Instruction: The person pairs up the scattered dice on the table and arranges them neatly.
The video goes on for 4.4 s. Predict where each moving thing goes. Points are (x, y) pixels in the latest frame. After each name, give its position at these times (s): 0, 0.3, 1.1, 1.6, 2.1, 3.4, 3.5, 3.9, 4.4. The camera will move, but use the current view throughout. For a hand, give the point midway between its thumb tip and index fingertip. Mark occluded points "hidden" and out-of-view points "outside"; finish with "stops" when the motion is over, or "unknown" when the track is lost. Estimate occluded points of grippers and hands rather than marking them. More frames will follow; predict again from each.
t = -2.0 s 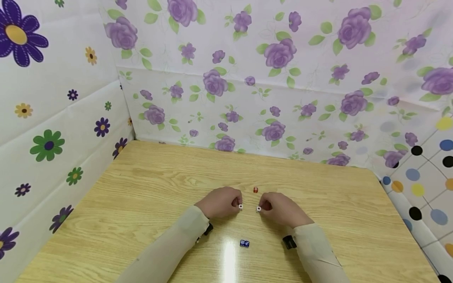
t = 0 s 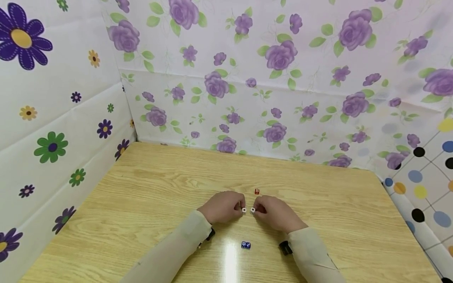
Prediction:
left hand: (241, 209) (241, 210) (242, 210) (243, 211) (239, 207) (223, 194) (224, 195) (227, 197) (227, 198)
right hand: (251, 211) (250, 211) (247, 212) (249, 213) (252, 211) (258, 193) (256, 192) (254, 196) (256, 199)

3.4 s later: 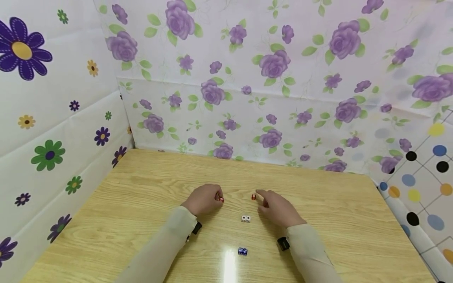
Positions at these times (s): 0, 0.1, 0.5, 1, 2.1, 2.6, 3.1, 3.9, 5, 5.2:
red die: (222, 200) (222, 200) (226, 203) (226, 204) (225, 200) (224, 200) (229, 198) (237, 198) stops
red die: (253, 197) (253, 197) (255, 200) (256, 203) (262, 200) (263, 201) (266, 200) (260, 199) stops
left hand: (220, 200) (221, 200) (224, 202) (224, 203) (222, 201) (222, 201) (227, 200) (235, 198) stops

